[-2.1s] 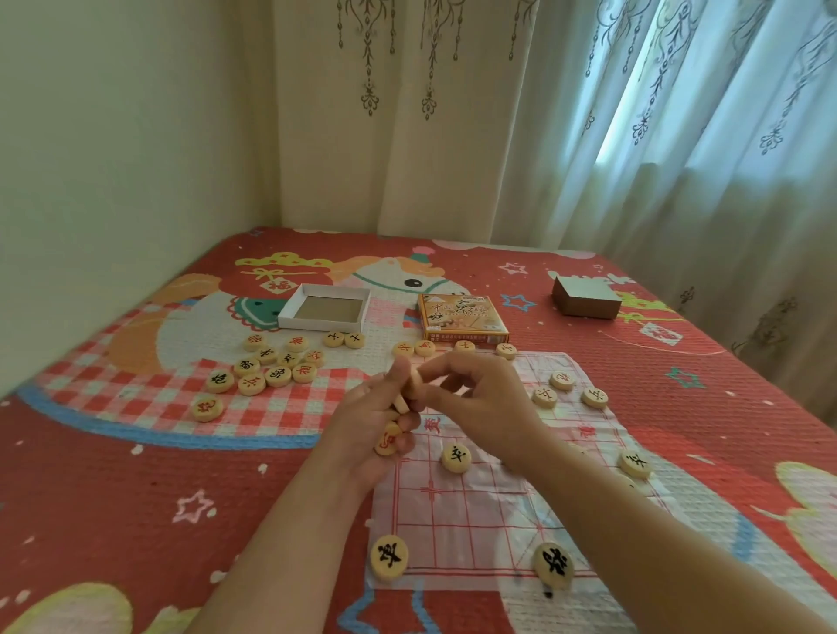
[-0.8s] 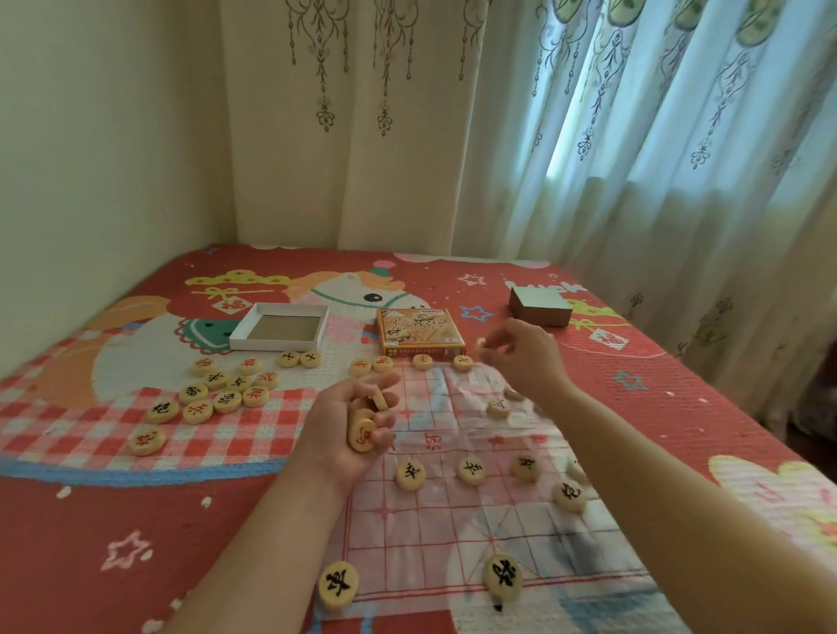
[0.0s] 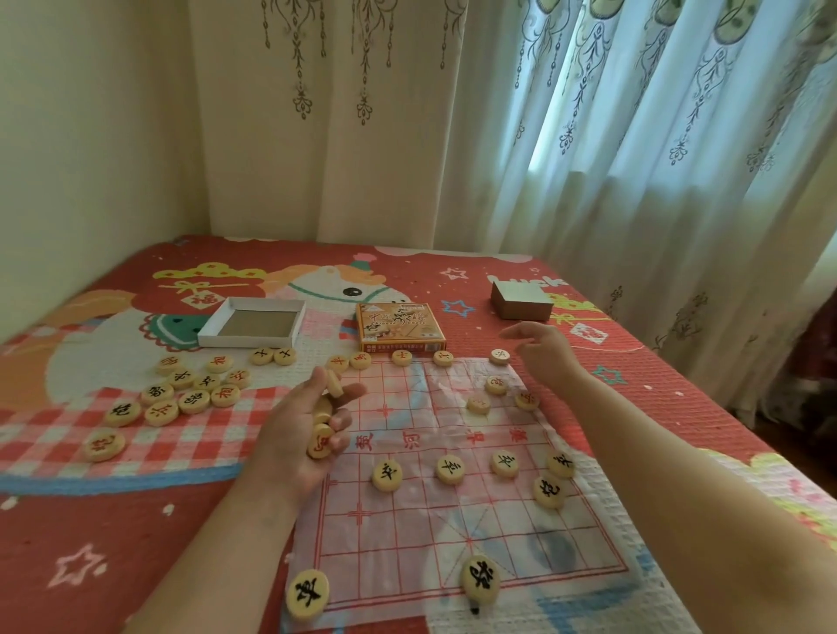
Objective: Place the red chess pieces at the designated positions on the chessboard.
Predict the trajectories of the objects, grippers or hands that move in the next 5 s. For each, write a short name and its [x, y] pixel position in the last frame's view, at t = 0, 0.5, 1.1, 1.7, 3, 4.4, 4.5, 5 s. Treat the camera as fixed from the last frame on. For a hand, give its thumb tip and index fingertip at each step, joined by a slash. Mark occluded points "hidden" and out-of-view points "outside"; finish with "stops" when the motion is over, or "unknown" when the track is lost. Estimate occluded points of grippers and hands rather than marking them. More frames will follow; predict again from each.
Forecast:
black horse chess piece: [332, 383] [348, 396] [359, 399] [364, 403] [361, 585] stops
red horse chess piece: [319, 442] [329, 460] [318, 462] [316, 462] [284, 464] [374, 355] [419, 348] [477, 351]
black horse chess piece: [322, 420] hidden hidden hidden [285, 435] [315, 434] [313, 428] [316, 423]
left hand: [326, 365]/[346, 376] [334, 372]/[368, 390] [359, 402]/[361, 385] [352, 399]/[356, 394] [296, 408]/[315, 403] [318, 384]/[342, 399] [310, 378]/[336, 392] [312, 373]/[338, 393]
right hand: [528, 349]/[498, 336] [351, 407]/[340, 381] [352, 415]/[346, 391] [357, 410]/[359, 380] [342, 469]/[340, 450] [376, 357]/[375, 345] [414, 341]/[413, 334] [477, 347]/[472, 346]

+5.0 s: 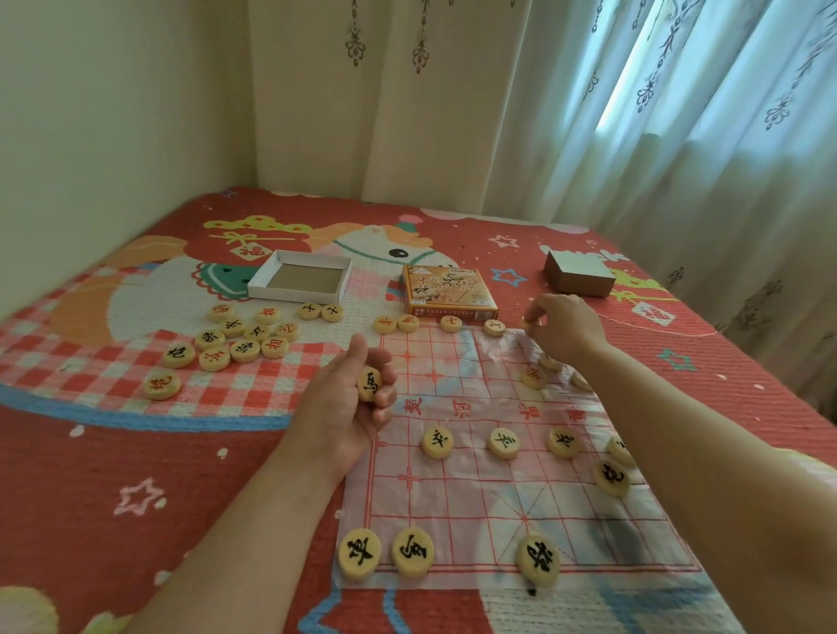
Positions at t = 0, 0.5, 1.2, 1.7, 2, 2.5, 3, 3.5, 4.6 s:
black horse chess piece: [368, 383] [369, 386] [403, 383] [423, 389] [426, 390] [486, 348] [533, 357] [637, 536] hidden
red soldier chess piece: hidden hidden [387, 392] [398, 399] [395, 402] [376, 391] [364, 381] [403, 408] [472, 433]
left hand: [365, 331]/[391, 354] [366, 336]/[392, 359] [401, 358]/[430, 358] [415, 369]/[453, 355] [418, 364]/[450, 364] [388, 355]/[405, 368] [363, 337]/[388, 367] [413, 361]/[432, 400] [477, 440]/[498, 409]
right hand: [532, 319]/[525, 318] [538, 319]/[528, 317] [416, 383]/[407, 358] [414, 397]/[403, 360] [409, 400]/[408, 361] [475, 348]/[474, 325] [526, 358]/[529, 340] [634, 543]/[623, 517] [468, 471]/[469, 411]

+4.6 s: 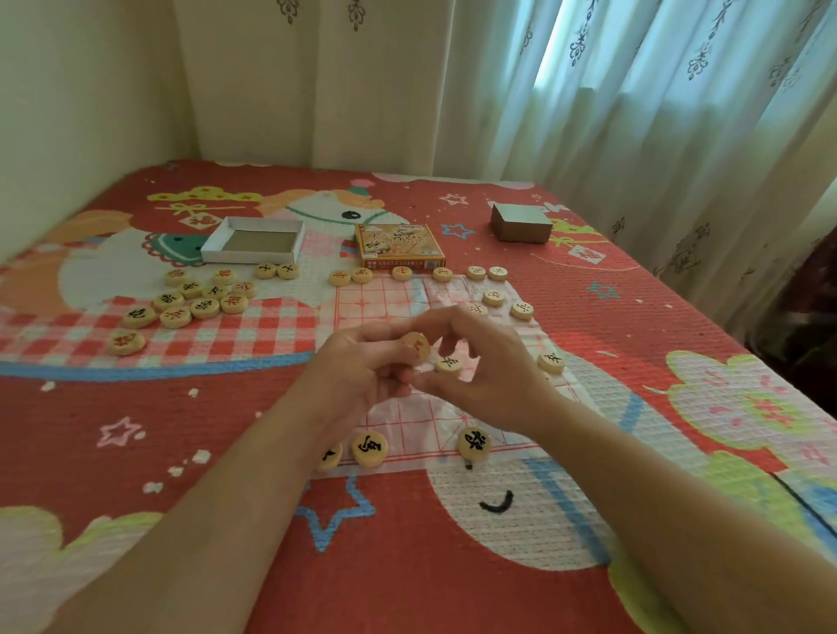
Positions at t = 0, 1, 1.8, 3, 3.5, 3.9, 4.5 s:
red soldier chess piece: [413, 348] [415, 337] [434, 311] hidden hidden hidden hidden
left hand: [419, 355]/[436, 327] [405, 328]/[410, 328] [355, 304]/[359, 313] [182, 308]/[191, 295] [212, 297]/[225, 283] [145, 288]/[153, 271] [153, 280]/[164, 262]
right hand: [410, 375]/[409, 329] [409, 338]/[405, 321] [436, 299]/[430, 296] [273, 271]/[253, 268] [254, 291]/[234, 292] [237, 294]/[221, 303] [210, 272]/[202, 276]

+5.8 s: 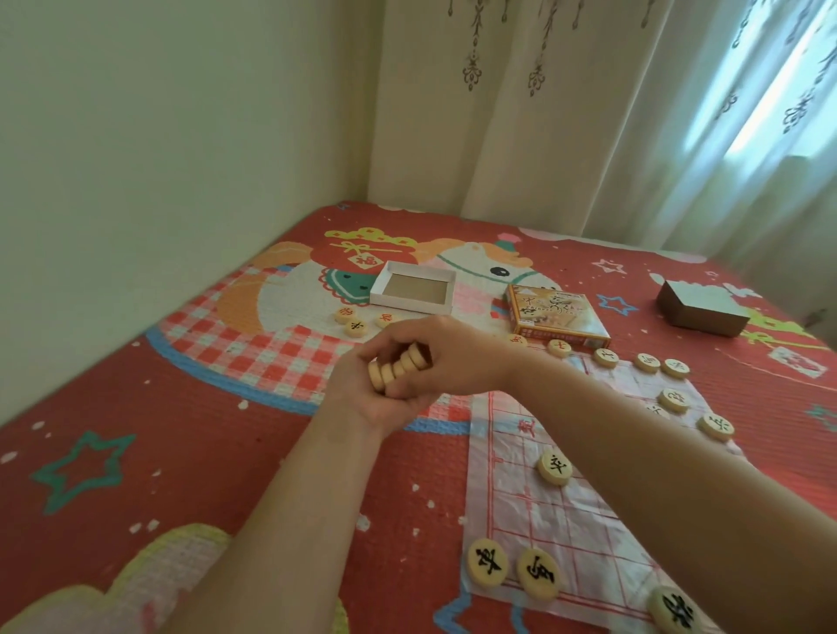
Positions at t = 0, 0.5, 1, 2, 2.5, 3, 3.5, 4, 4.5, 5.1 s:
black advisor chess piece: [420, 354] [468, 346] [576, 395] [628, 587] [628, 601] stops
black elephant chess piece: [409, 362] [458, 362] [553, 388] [556, 397] [606, 431] [667, 473] [682, 466] [673, 457] [681, 463] [604, 584]
black cannon chess piece: hidden hidden [541, 401] [547, 421] [587, 456] [636, 503] [644, 511] [664, 503] [659, 497] [538, 412]
bunch of wooden chess pieces: [388, 373] [440, 390] [505, 417] [509, 430] [541, 456] [585, 495] [593, 503] [610, 512] [603, 505] [497, 423]
left hand: [405, 337]/[427, 328] [471, 343]/[489, 347] [550, 378]/[562, 389] [549, 384]/[557, 394] [616, 426]/[599, 407] [657, 482]/[667, 465] [662, 474]/[680, 490] [674, 471]/[688, 499] [669, 470]/[673, 485] [530, 399]/[550, 383]
right hand: [385, 390]/[358, 353] [456, 367]/[454, 326] [561, 411]/[552, 367] [616, 619]/[622, 578] [635, 526]/[630, 513] [646, 494]/[650, 442] [684, 486]/[653, 468] [682, 456]/[660, 436] [664, 482]/[677, 438] [577, 549]/[576, 551]

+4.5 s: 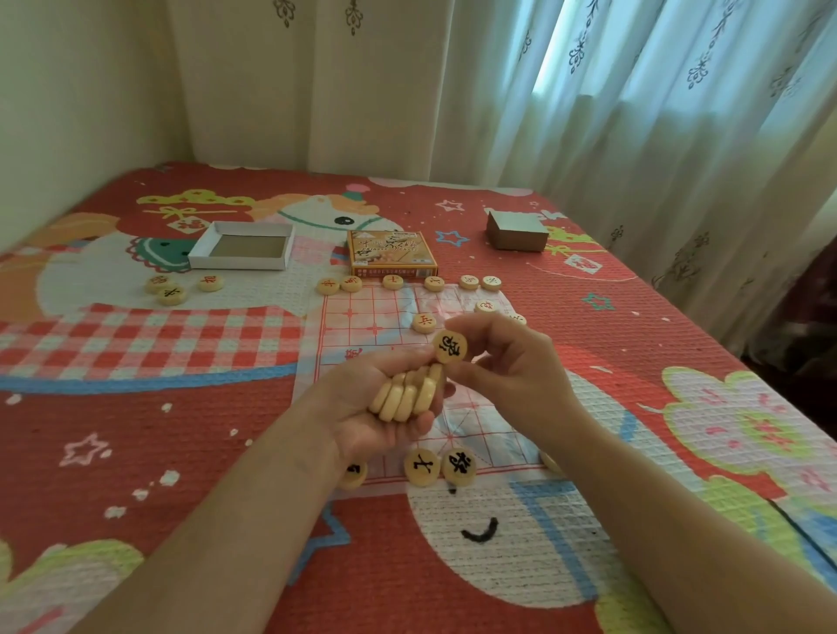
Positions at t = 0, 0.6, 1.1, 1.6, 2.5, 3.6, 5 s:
black elephant chess piece: [450, 346] [388, 457] [385, 480] stops
black cannon chess piece: [434, 378] [332, 331] [346, 339] [421, 366] [422, 346] [341, 414] hidden
black elephant chess piece: hidden hidden hidden [393, 376] [387, 384] [362, 333] [539, 402]
red soldier chess piece: hidden hidden hidden hidden hidden [346, 361] [400, 361]
bunch of wooden chess pieces: [400, 399] [310, 353] [324, 357] [364, 385] [363, 382] [320, 367] [376, 378]
left hand: [442, 355]/[457, 369] [337, 325]/[350, 306] [350, 324]/[361, 311] [405, 355]/[413, 347] [413, 337]/[416, 340] [356, 338]/[374, 317] [403, 340]/[435, 338]
right hand: [443, 367]/[442, 327] [373, 437]/[368, 438] [367, 463]/[363, 456] [399, 379]/[387, 336] [428, 351]/[424, 333] [364, 346]/[362, 309] [541, 417]/[534, 391]

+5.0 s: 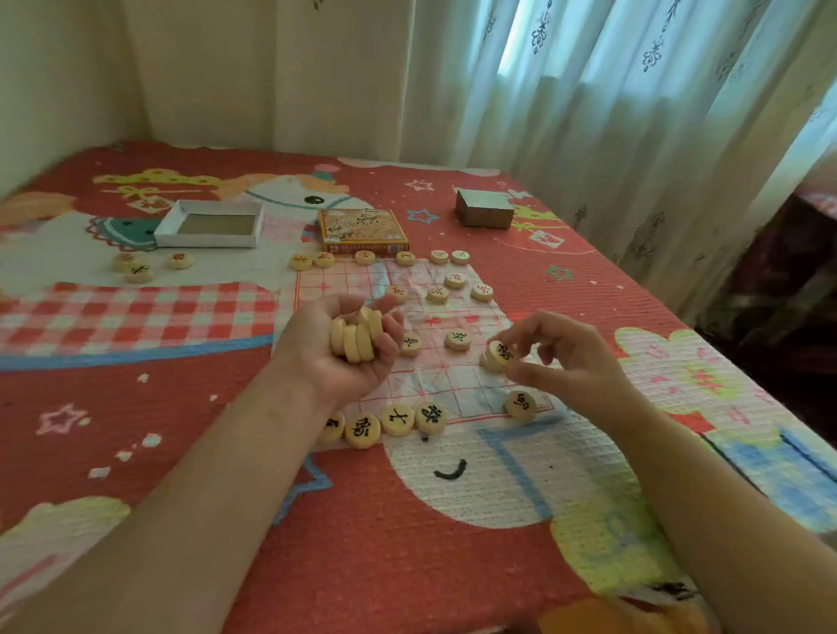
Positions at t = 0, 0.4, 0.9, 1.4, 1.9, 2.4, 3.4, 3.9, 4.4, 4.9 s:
black elephant chess piece: [501, 353] [489, 404] [488, 405] [488, 405] [488, 405] [488, 405] [488, 405] [488, 405] [488, 405] hidden
red soldier chess piece: [373, 323] [370, 321] [412, 322] [424, 329] [422, 338] [366, 280] [352, 289] [344, 293] stops
red cannon chess piece: hidden hidden hidden [380, 340] [382, 345] [328, 317] [342, 314] [365, 298] [377, 289] [320, 258]
bunch of wooden chess pieces: [351, 340] [348, 342] [378, 357] [376, 365] [376, 369] [331, 340] [337, 345] [336, 346] [319, 335] [272, 316]
left hand: [375, 304]/[406, 301] [376, 310]/[402, 304] [408, 327]/[435, 307] [408, 331]/[421, 336] [409, 334]/[421, 340] [348, 296]/[364, 301] [360, 305]/[368, 309] [358, 299]/[371, 310] [332, 287]/[355, 297] [272, 299]/[293, 283]
right hand: [502, 366]/[496, 345] [488, 418]/[485, 403] [465, 352]/[457, 337] [427, 342]/[424, 312] [422, 346]/[415, 317] [376, 279]/[371, 274] [354, 317]/[337, 297] [363, 323]/[360, 274] [365, 301]/[371, 283] [317, 264]/[325, 257]

